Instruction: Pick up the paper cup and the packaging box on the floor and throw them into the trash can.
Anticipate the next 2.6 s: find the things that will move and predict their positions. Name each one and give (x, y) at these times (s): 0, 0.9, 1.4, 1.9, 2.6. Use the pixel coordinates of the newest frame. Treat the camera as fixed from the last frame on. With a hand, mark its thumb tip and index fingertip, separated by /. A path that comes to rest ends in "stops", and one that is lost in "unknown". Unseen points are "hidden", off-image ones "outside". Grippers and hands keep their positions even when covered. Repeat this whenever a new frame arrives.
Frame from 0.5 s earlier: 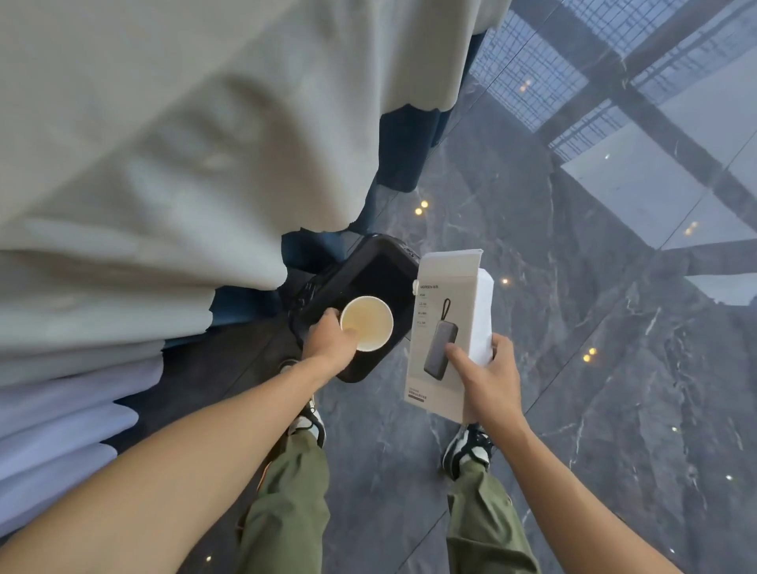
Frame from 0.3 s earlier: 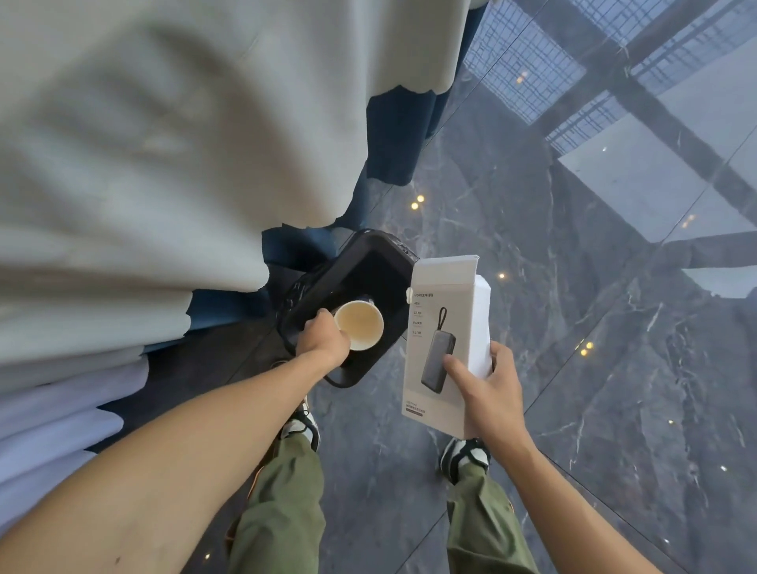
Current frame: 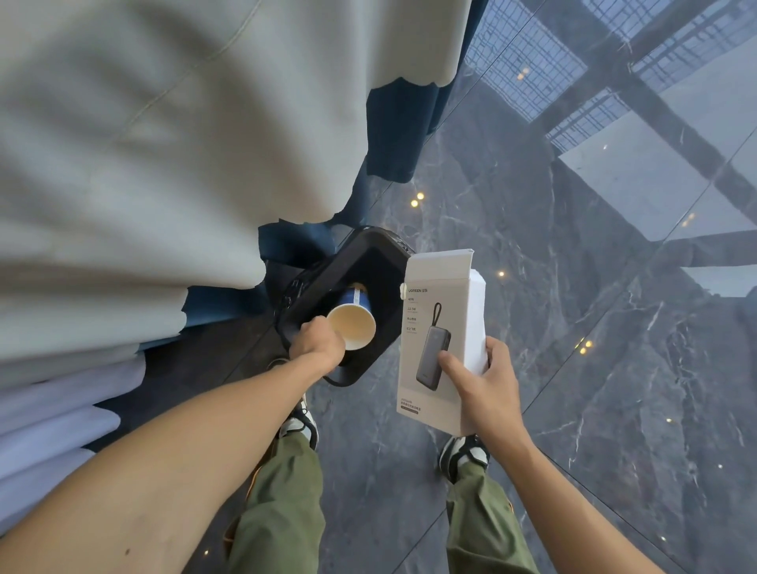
paper cup: (352, 322) (347, 326) (320, 325) stops
white power bank packaging box: (440, 341) (434, 347) (379, 331) (367, 329) (368, 337)
left hand: (329, 334)/(324, 336) (331, 335)/(320, 352) (336, 323)/(347, 344) (338, 338)/(348, 353) (343, 350)/(349, 365)
right hand: (444, 355)/(472, 340) (439, 360)/(466, 345) (390, 343)/(386, 344) (375, 328)/(375, 337) (380, 317)/(398, 319)

